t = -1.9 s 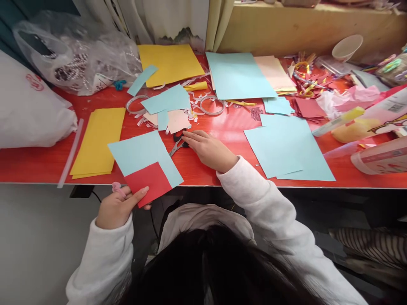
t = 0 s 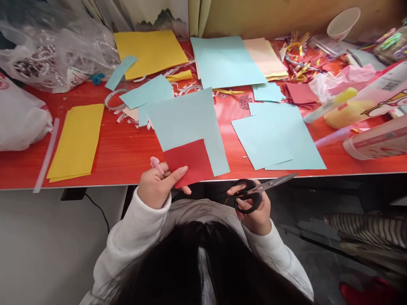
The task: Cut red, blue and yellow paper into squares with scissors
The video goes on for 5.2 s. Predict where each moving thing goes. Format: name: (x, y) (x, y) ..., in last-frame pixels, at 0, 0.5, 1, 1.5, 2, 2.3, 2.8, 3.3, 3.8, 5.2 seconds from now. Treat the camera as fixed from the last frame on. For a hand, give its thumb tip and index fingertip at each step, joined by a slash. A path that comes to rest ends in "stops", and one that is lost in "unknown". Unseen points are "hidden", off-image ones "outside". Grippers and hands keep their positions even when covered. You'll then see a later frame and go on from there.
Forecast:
red paper square: (189, 163) (187, 163) (191, 168) (192, 170) (191, 169) (192, 169) (194, 172) (196, 173) (197, 177) (202, 180)
light blue paper sheet: (188, 127) (182, 126) (188, 131) (191, 134) (190, 132) (188, 132) (194, 135) (197, 137) (199, 140) (202, 145)
black-handled scissors: (256, 190) (231, 197) (224, 207) (223, 207) (222, 205) (222, 205) (222, 206) (223, 206) (223, 206) (226, 208)
left hand: (186, 167)/(187, 174) (183, 168)/(184, 179) (187, 172)/(190, 186) (188, 174)/(190, 189) (187, 174)/(189, 189) (188, 173)/(189, 186) (190, 175)/(191, 189) (191, 176)/(192, 189) (193, 179)/(193, 191) (197, 184)/(196, 199)
right hand: (235, 201)/(243, 191) (239, 224)/(214, 201) (226, 226)/(221, 222) (224, 225)/(224, 225) (220, 218)/(224, 226) (218, 216)/(224, 227) (219, 216)/(221, 226) (219, 214)/(221, 225) (220, 213)/(221, 223) (221, 210)/(223, 224)

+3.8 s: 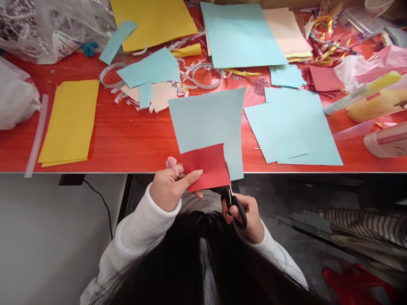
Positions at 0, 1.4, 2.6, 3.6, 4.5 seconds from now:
red paper square: (205, 168) (210, 172) (212, 177) (213, 179) (183, 170)
light blue paper sheet: (209, 127) (213, 133) (216, 138) (217, 142) (218, 144)
black-handled scissors: (231, 200) (235, 202) (237, 201) (239, 193) (299, 198)
left hand: (201, 170)/(201, 183) (205, 176)/(203, 192) (207, 180)/(205, 197) (209, 182)/(207, 195) (179, 169)/(172, 175)
right hand: (228, 207)/(227, 217) (230, 204)/(230, 218) (232, 201)/(230, 216) (235, 202)/(230, 214) (328, 240)/(267, 191)

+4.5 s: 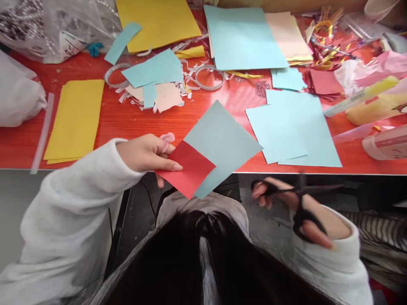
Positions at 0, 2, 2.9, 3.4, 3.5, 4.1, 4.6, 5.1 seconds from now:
red paper square: (186, 169) (197, 135) (198, 137) (201, 141) stops
light blue paper sheet: (221, 144) (228, 142) (240, 133) (241, 138) stops
black-handled scissors: (299, 197) hidden (237, 179) (234, 180) stops
left hand: (182, 167)/(176, 173) (205, 142)/(199, 138) (214, 143)/(206, 139) (213, 147)/(208, 146) (212, 148)/(207, 147) (214, 148)/(205, 152) (213, 147)/(203, 144) (215, 150)/(200, 164)

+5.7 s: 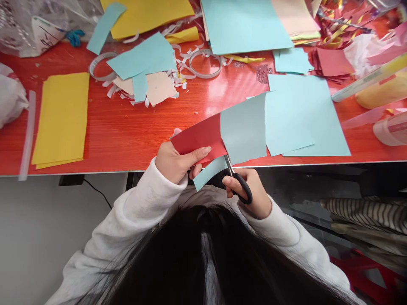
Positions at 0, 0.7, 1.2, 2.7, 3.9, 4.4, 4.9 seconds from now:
red paper square: (200, 140) (200, 145) (204, 144) (210, 148) (210, 151) (208, 155) (182, 121)
light blue paper sheet: (243, 131) (243, 134) (245, 139) (250, 140) (253, 140) (250, 138) (239, 115)
black-handled scissors: (234, 175) (235, 179) (237, 177) (244, 173) (246, 167) (244, 165) (236, 140)
left hand: (214, 148)/(199, 164) (215, 152)/(201, 171) (220, 153)/(206, 171) (227, 159)/(205, 175) (226, 163)/(220, 169) (225, 164)/(221, 171) (202, 135)/(183, 143)
right hand: (217, 178)/(230, 192) (220, 182)/(231, 192) (219, 181)/(231, 192) (228, 175)/(235, 191) (228, 160)/(232, 186) (226, 161)/(233, 185) (216, 150)/(237, 160)

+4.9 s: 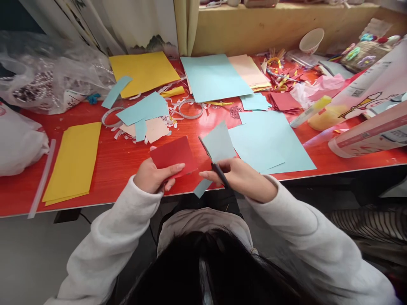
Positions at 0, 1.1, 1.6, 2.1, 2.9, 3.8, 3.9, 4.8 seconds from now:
red paper square: (173, 157) (174, 150) (159, 145) (168, 148) (191, 100) (205, 144) (206, 146) (203, 151)
light blue paper sheet: (218, 147) (212, 132) (212, 132) (212, 132) (204, 137) (203, 169) (204, 172) (201, 177)
black-handled scissors: (216, 167) (196, 161) stops
small light blue paper square: hidden (214, 145) (238, 118) (252, 102) stops
left hand: (189, 166)/(175, 173) (181, 153)/(179, 159) (169, 148)/(167, 157) (173, 153)/(166, 162) (196, 105)/(186, 106) (197, 131)/(191, 139) (198, 133)/(189, 144) (196, 139)/(192, 145)
right hand: (202, 176)/(221, 182) (224, 133)/(238, 144) unknown

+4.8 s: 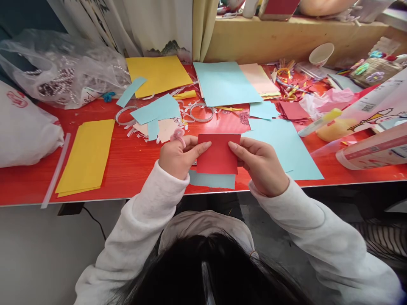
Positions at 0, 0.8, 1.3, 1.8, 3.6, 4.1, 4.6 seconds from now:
red paper square: (218, 153) (226, 161) (217, 153) hidden (210, 182) (197, 173) (159, 158)
light blue paper sheet: (214, 179) (224, 191) (230, 185) (225, 180) (253, 197) (224, 192) (194, 165)
left hand: (213, 142)/(207, 148) (215, 156)/(209, 142) (218, 162)/(213, 155) (208, 200)/(223, 184) (204, 177)/(208, 173) (199, 173)/(194, 179) (176, 155)/(167, 159)
right hand: (231, 143)/(222, 143) (229, 157)/(244, 164) (233, 157)/(234, 153) (293, 182)/(230, 198) unknown

